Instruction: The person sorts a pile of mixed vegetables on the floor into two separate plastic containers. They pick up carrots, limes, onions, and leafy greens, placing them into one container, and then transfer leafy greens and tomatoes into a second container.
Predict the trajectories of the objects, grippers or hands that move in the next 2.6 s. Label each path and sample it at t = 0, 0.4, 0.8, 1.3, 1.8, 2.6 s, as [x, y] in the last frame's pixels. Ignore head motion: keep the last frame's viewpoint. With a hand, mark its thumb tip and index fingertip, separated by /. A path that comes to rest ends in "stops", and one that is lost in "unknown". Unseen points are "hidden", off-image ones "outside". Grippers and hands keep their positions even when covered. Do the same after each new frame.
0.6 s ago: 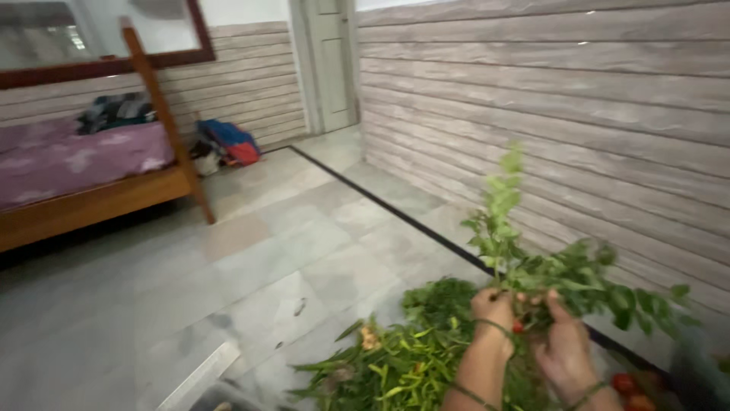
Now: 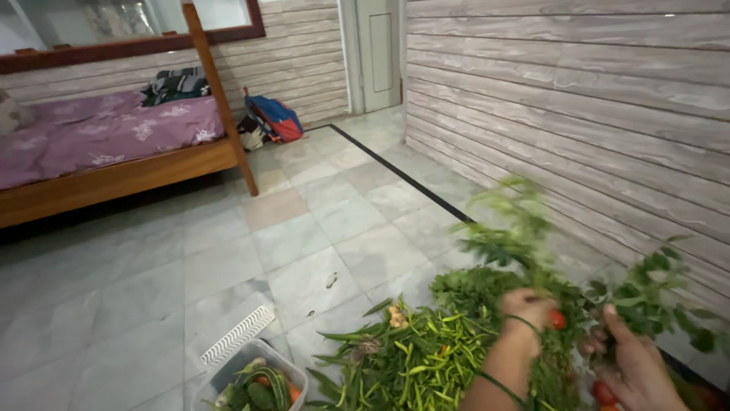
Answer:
light green leafy sprig: [516, 236] [542, 241] [490, 238] [565, 245] [513, 223] outside
bunch of dark green curry leaves: [648, 296] [637, 279] [633, 274] [630, 240] [646, 268] outside
left hand: [556, 302]/[547, 297] [558, 298]/[559, 301] [513, 295]/[502, 273] [552, 293]/[564, 301] [520, 273]/[533, 278] [706, 350]/[718, 360]
right hand: [624, 313]/[608, 318] [611, 300]/[589, 305] [593, 297]/[575, 300] [582, 277]/[578, 284] [577, 297]/[564, 297] outside

